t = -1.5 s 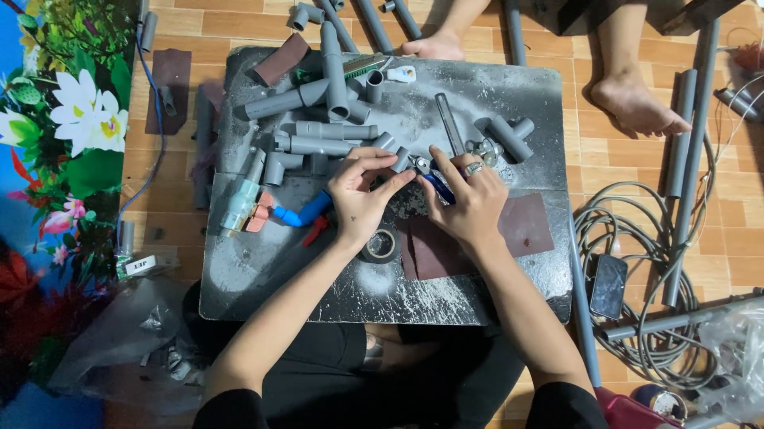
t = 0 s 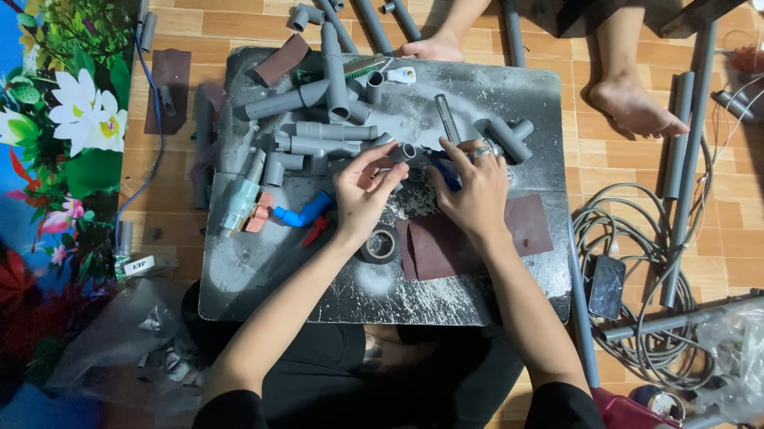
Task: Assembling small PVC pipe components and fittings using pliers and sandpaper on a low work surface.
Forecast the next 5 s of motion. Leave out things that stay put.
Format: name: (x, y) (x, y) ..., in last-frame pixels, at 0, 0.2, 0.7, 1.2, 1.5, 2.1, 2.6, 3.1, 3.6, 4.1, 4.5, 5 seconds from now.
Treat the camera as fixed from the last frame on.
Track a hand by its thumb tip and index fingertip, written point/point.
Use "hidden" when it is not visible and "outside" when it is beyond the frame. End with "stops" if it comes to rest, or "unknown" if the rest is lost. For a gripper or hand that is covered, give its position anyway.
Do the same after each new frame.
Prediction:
short gray PVC pipe piece: (400, 156) (402, 154) (400, 155) (401, 157) (399, 155) (400, 154) (401, 154) (398, 154) (401, 154) (444, 213) (429, 192) (439, 213)
blue-handled cutting pliers: (444, 170) (442, 171) (447, 170) (440, 178) (437, 177) (435, 171) (434, 177) (444, 166) (416, 179) (420, 163) stops
left hand: (404, 167)/(395, 143) (399, 162)/(395, 146) (395, 158)/(395, 150) (400, 161)/(394, 155) (403, 161)/(395, 154) (400, 161)/(392, 153) (405, 162)/(393, 153) (400, 161)/(392, 152) (404, 162)/(396, 154) (448, 217)/(452, 206) (432, 197)/(433, 185) (443, 217)/(443, 204)
right hand: (433, 167)/(443, 143) (434, 173)/(439, 150) (436, 166)/(444, 147) (427, 173)/(436, 156) (429, 174)/(434, 158) (429, 171)/(436, 155) (426, 175)/(432, 159) (430, 164)/(439, 147) (415, 180)/(414, 172) (468, 176)/(476, 170) (471, 178)/(479, 159) (476, 177)/(475, 166)

